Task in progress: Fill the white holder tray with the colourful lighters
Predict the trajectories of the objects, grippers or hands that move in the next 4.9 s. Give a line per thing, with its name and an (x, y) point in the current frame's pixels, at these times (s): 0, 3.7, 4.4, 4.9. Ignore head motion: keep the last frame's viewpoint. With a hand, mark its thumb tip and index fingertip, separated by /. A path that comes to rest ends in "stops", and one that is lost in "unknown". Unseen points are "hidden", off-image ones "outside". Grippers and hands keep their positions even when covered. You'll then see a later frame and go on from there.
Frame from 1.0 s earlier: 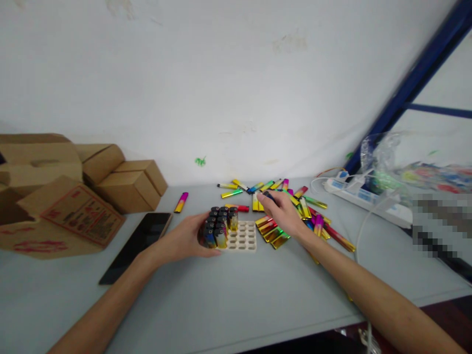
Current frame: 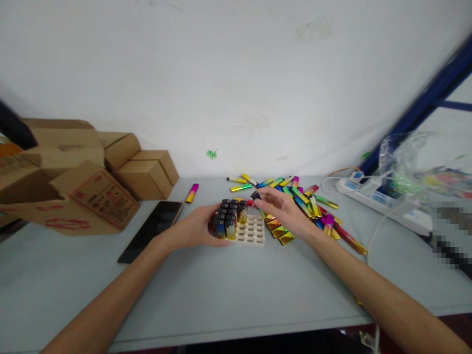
blue and gold lighter: (259, 203) (243, 216) stops
silver and gold lighter: hidden (272, 185) (272, 201) (256, 213)
right hand: (255, 201)/(253, 200) (273, 185)/(269, 196) (269, 188)/(270, 210) (253, 210)/(252, 208)

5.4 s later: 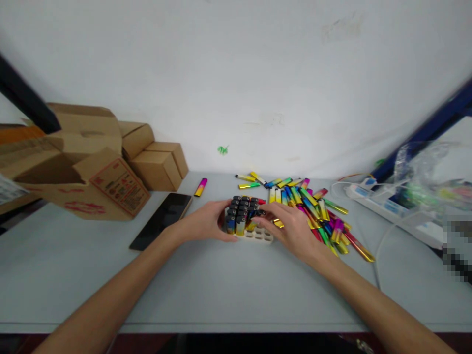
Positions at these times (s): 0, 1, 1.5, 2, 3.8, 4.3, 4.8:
green and gold lighter: (249, 186) (249, 186) (250, 192) (273, 193) hidden (290, 198) (275, 196)
right hand: (253, 221)/(254, 213) (254, 183)/(254, 182) (250, 196)/(244, 193) (267, 195)/(270, 190) unknown

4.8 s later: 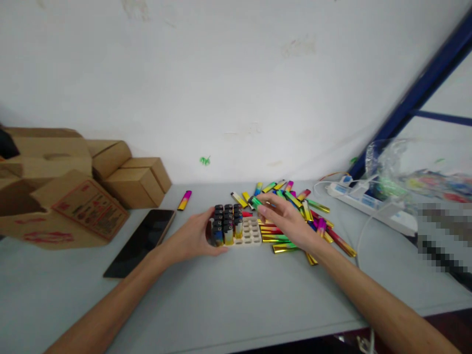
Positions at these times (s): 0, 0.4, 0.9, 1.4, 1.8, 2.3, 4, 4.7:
green and gold lighter: (257, 204) (241, 230) (238, 236) (233, 241) stops
silver and gold lighter: (248, 199) (248, 199) (248, 199) (248, 199) (248, 199) (258, 195) (259, 216) (245, 218)
right hand: (258, 208)/(254, 203) (245, 233)/(244, 221) (240, 242)/(239, 232) (250, 206)/(253, 209) (250, 205)/(248, 200) (260, 195)/(259, 187) (256, 210)/(260, 221) (246, 224)/(244, 224)

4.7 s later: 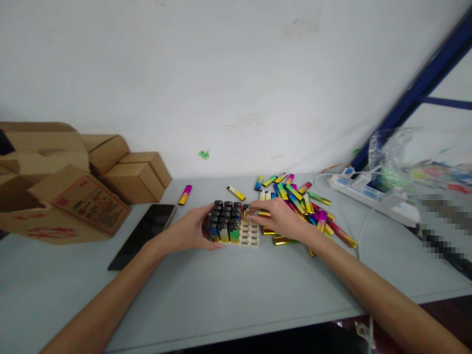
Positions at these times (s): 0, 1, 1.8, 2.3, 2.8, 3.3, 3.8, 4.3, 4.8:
silver and gold lighter: (236, 193) (272, 177) (281, 188) (258, 215) (245, 214) (243, 209) stops
red and gold lighter: (247, 208) (247, 208) (247, 208) (247, 208) (247, 208) (247, 208) (240, 197) (274, 188) (275, 193)
left hand: (224, 246)/(225, 220) (222, 250)/(228, 218) (224, 247)/(228, 218) (224, 249)/(228, 217) (224, 247)/(227, 217) (215, 256)/(229, 209) (215, 253)/(227, 209) (228, 241)/(225, 204) (228, 241)/(226, 203)
right hand: (247, 217)/(245, 218) (266, 180)/(273, 191) (274, 188)/(274, 197) (254, 212)/(253, 207) (244, 219)/(247, 211) (252, 202)/(253, 203) (237, 201)/(237, 201) (268, 193)/(271, 187) (267, 197)/(271, 195)

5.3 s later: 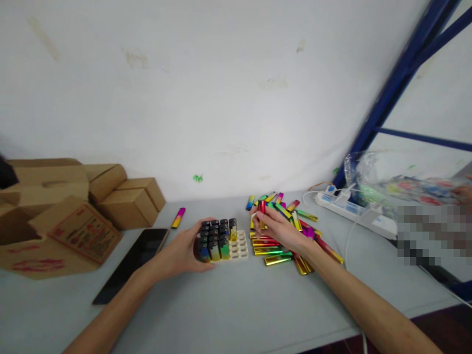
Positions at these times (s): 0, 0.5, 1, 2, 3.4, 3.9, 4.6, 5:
red and gold lighter: (262, 211) (268, 219) (257, 226) (235, 239) (233, 236) stops
right hand: (257, 213)/(255, 219) (256, 217)/(272, 229) unknown

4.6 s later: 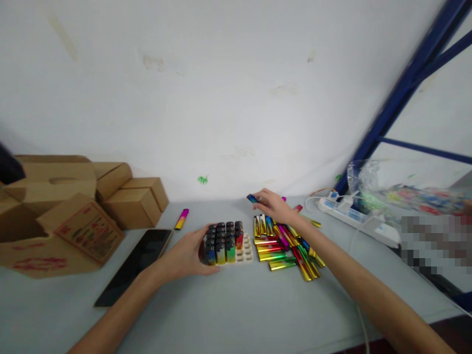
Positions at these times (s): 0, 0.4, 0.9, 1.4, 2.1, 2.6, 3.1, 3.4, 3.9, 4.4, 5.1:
blue and gold lighter: (254, 199) (265, 204) (273, 218) (264, 211) (245, 241) (240, 242) stops
green and gold lighter: (265, 204) (265, 204) (265, 204) (265, 204) (265, 204) (265, 204) (265, 204) (264, 205) (257, 197) (268, 205) (271, 218)
right hand: (255, 205)/(251, 202) (262, 210)/(260, 214) (263, 216)/(272, 229) (262, 214)/(256, 220) (243, 244)/(243, 238) (235, 251)/(245, 249) (267, 208)/(263, 203) (264, 207)/(264, 210) (254, 202)/(254, 202) (263, 206)/(266, 218) (265, 205)/(271, 228)

